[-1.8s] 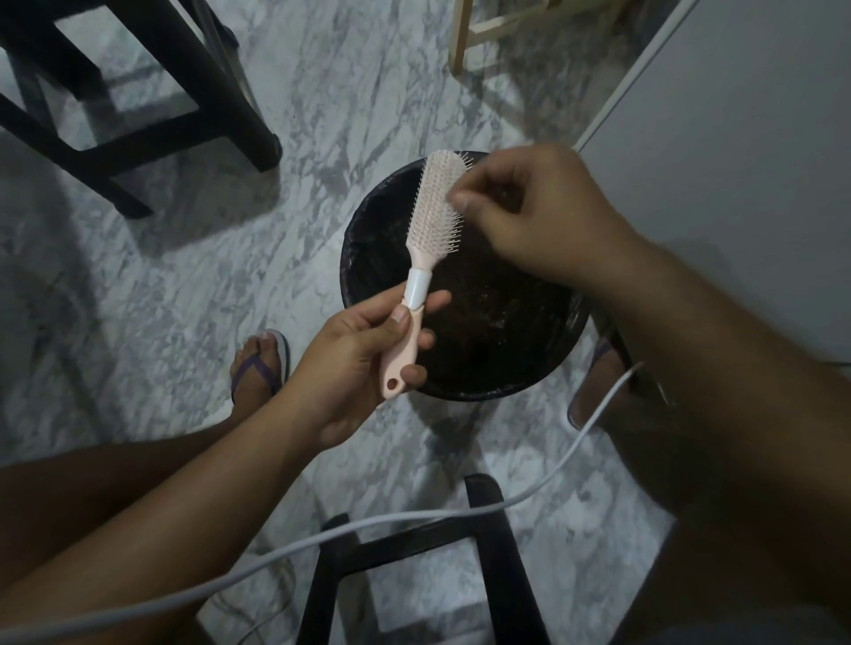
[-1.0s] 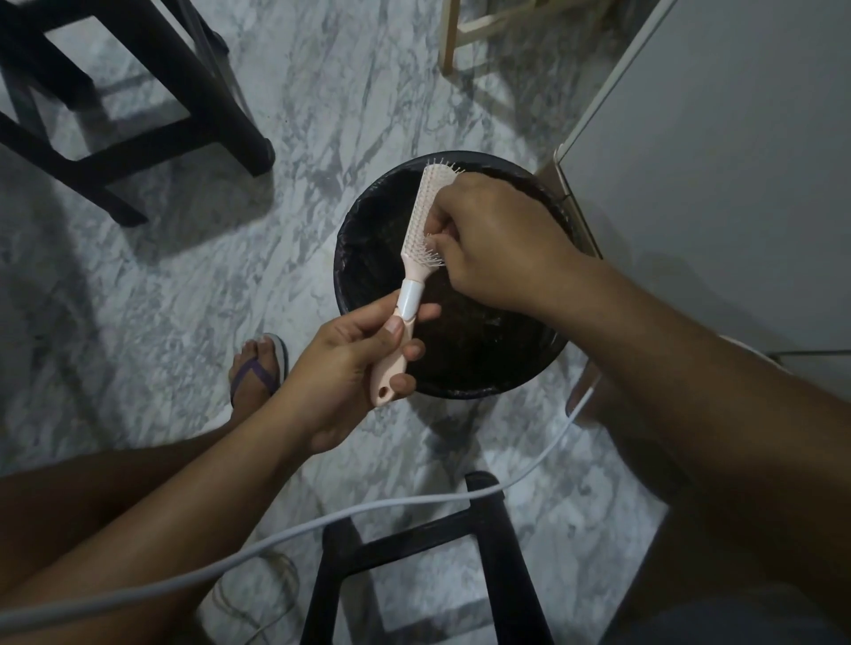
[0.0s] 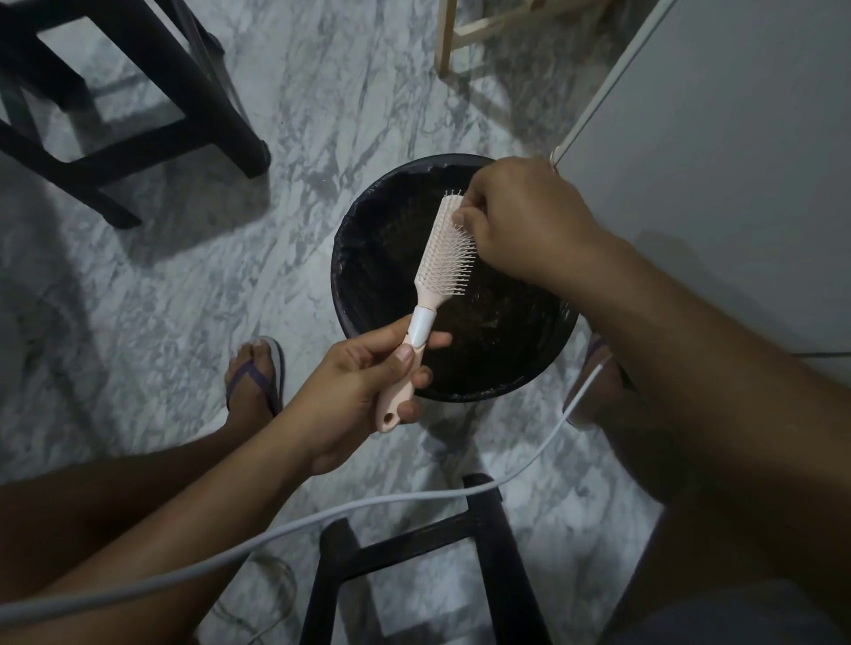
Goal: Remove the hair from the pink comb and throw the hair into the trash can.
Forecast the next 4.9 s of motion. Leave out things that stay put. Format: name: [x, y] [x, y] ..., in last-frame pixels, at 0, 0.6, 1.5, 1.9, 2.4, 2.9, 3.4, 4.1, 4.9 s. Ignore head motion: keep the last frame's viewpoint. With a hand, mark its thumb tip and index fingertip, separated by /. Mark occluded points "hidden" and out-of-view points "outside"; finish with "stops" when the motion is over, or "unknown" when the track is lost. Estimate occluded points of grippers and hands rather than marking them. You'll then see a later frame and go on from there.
pink hairbrush: [425, 305] [422, 298] [418, 286] [418, 283] [419, 287] [421, 288] [409, 279] stops
left hand: [414, 356]/[438, 319] [412, 346]/[434, 310] [408, 334]/[433, 303] [408, 333]/[432, 300] [408, 334]/[433, 303] [410, 337]/[434, 303] [398, 329]/[425, 298] stops
right hand: [457, 207]/[472, 219] [446, 214]/[448, 204] [432, 218]/[437, 227] [464, 183]/[458, 166] [472, 135]/[466, 137] [447, 188]/[449, 177] [423, 229]/[419, 199] [443, 208]/[447, 191] [430, 216]/[427, 203]

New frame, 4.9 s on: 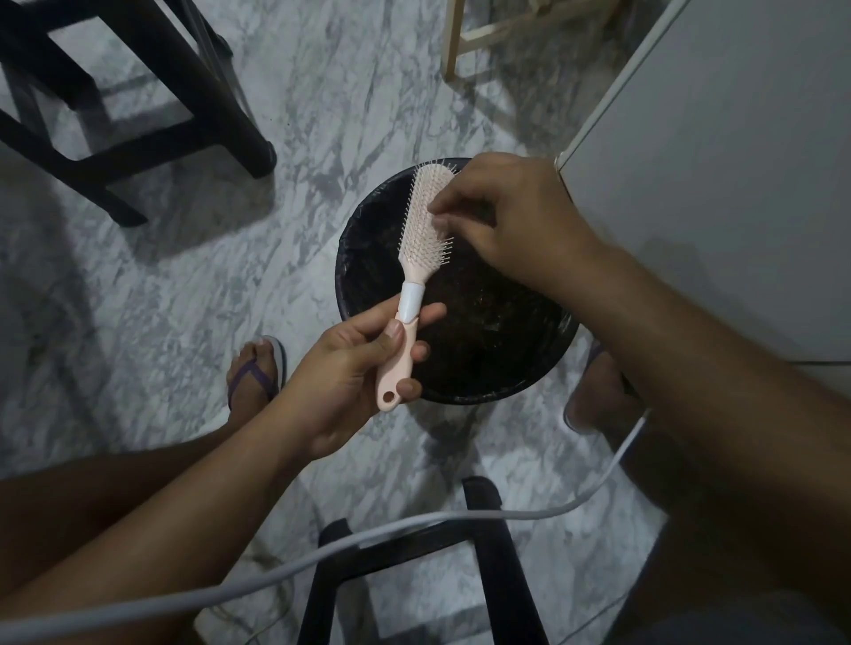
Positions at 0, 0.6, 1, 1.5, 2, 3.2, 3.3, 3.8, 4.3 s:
pink hairbrush: [414, 281] [416, 287] [403, 281] [413, 284] [410, 273] [428, 297] [428, 292] [421, 285] [439, 291]
left hand: [404, 330]/[429, 295] [407, 334]/[429, 298] [396, 328]/[416, 290] [402, 328]/[424, 295] [401, 323]/[426, 291] [417, 344]/[438, 307] [418, 342]/[440, 307] [405, 329]/[436, 303] [421, 332]/[454, 312]
right hand: [436, 219]/[433, 207] [420, 245]/[424, 233] [419, 242]/[408, 226] [429, 239]/[426, 231] [456, 189]/[453, 200] [458, 201]/[465, 200] [465, 183]/[471, 191] [474, 171]/[472, 144] [483, 215]/[491, 209]

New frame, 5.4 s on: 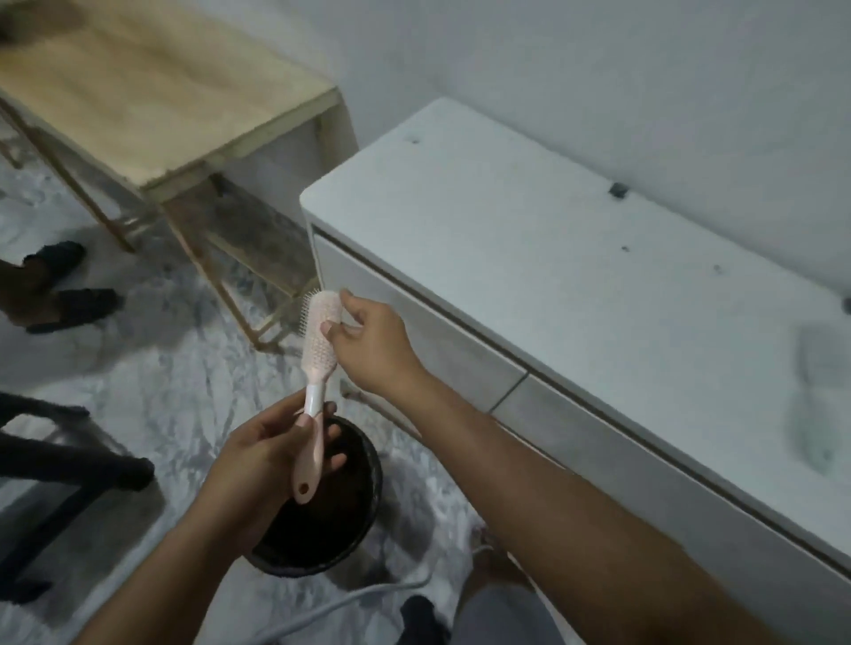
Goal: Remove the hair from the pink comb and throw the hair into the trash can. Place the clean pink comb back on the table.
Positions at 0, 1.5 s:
pink hairbrush: [315, 387] [777, 356]
left hand: [306, 423]/[322, 394] [763, 387]/[754, 354]
right hand: [326, 327]/[340, 298] [812, 323]/[820, 311]

